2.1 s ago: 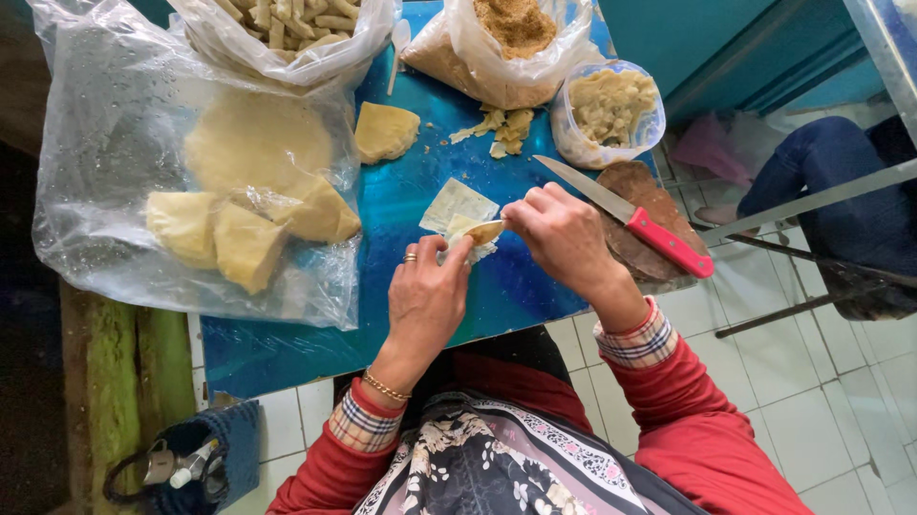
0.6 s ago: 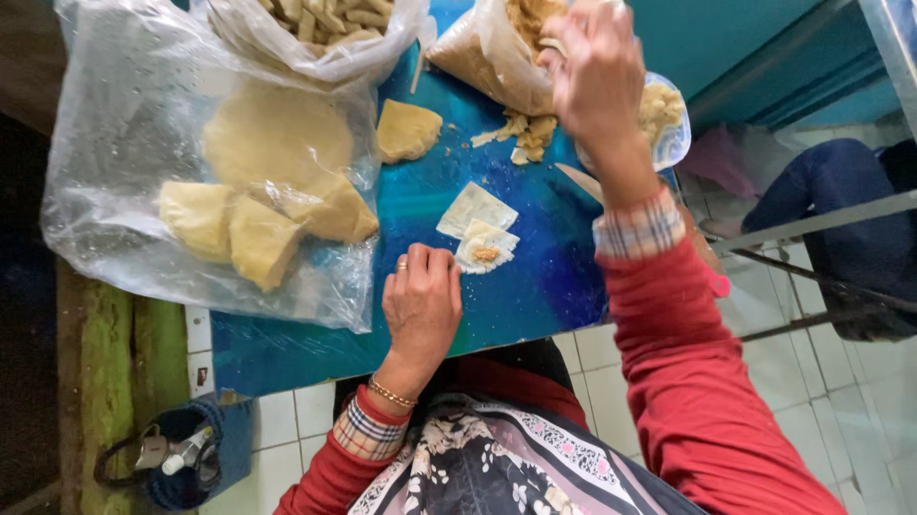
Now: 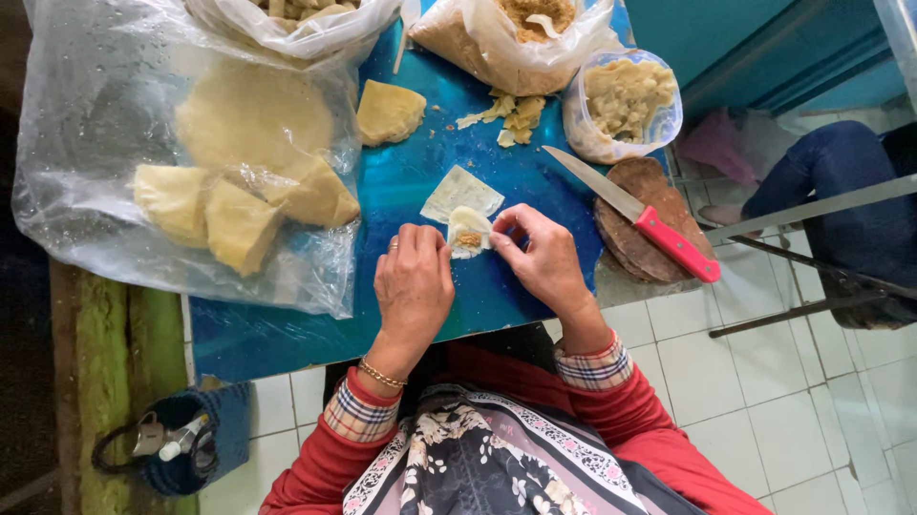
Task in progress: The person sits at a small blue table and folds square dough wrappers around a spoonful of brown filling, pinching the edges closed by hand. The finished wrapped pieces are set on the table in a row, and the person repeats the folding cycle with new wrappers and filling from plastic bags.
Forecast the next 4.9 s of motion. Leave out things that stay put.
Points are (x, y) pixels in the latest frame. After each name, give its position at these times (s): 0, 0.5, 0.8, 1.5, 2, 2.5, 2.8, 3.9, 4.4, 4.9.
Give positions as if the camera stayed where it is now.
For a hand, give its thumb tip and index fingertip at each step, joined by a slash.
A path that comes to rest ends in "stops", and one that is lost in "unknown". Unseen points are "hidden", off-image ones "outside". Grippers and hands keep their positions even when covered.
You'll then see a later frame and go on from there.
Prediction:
thin dough wrapper with brown filling: (468, 233) (459, 232) (458, 235) (459, 236) (460, 230) (457, 231) (453, 226) (468, 277) (473, 291) (471, 291)
left hand: (450, 248)/(440, 247) (460, 256)/(454, 246) (453, 260)/(449, 244) (456, 263)/(451, 248) (450, 250)/(450, 246) (449, 249)/(447, 245) (453, 249)/(448, 244) (461, 291)/(456, 286) (470, 308)/(467, 304) (470, 310)/(465, 299)
right hand: (491, 235)/(498, 228) (478, 247)/(482, 223) (479, 251)/(481, 220) (478, 251)/(481, 242) (471, 254)/(476, 223) (479, 239)/(479, 230) (467, 248)/(464, 231) (483, 297)/(478, 286) (482, 305)/(488, 298) (479, 302)/(483, 296)

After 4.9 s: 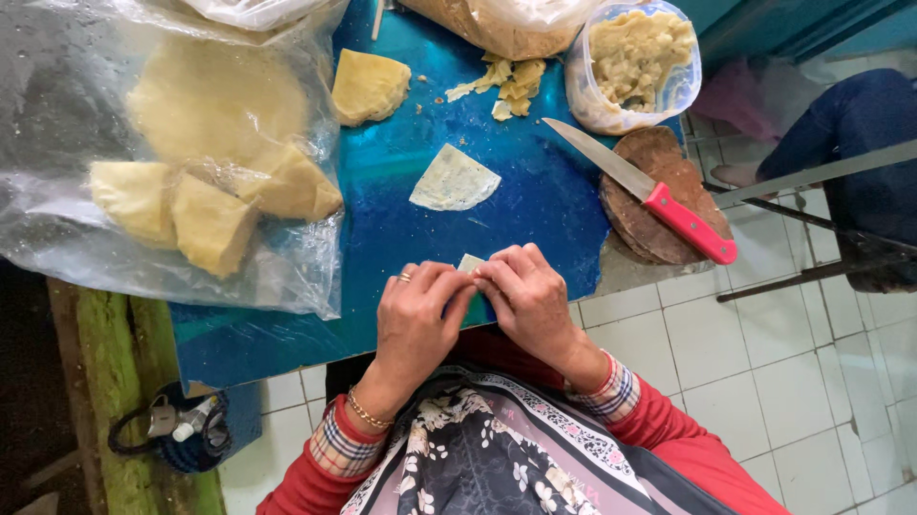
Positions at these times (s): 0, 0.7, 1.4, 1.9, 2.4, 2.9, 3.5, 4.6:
small white plastic spoon: outside outside outside outside outside outside (488, 156) (484, 166)
thin dough wrapper with brown filling: (470, 269) (473, 265) (477, 124) hidden hidden hidden hidden hidden
left hand: (469, 289)/(463, 278) (464, 274)/(458, 276) (457, 239)/(460, 227) (476, 245)/(476, 235) (468, 245)/(471, 238) (504, 235)/(481, 181) (479, 240)/(467, 199) (449, 221)/(441, 198)
right hand: (479, 279)/(482, 273) (486, 275)/(485, 262) (490, 128)/(485, 114) outside outside outside (507, 146)/(508, 141) (512, 158)/(505, 147)

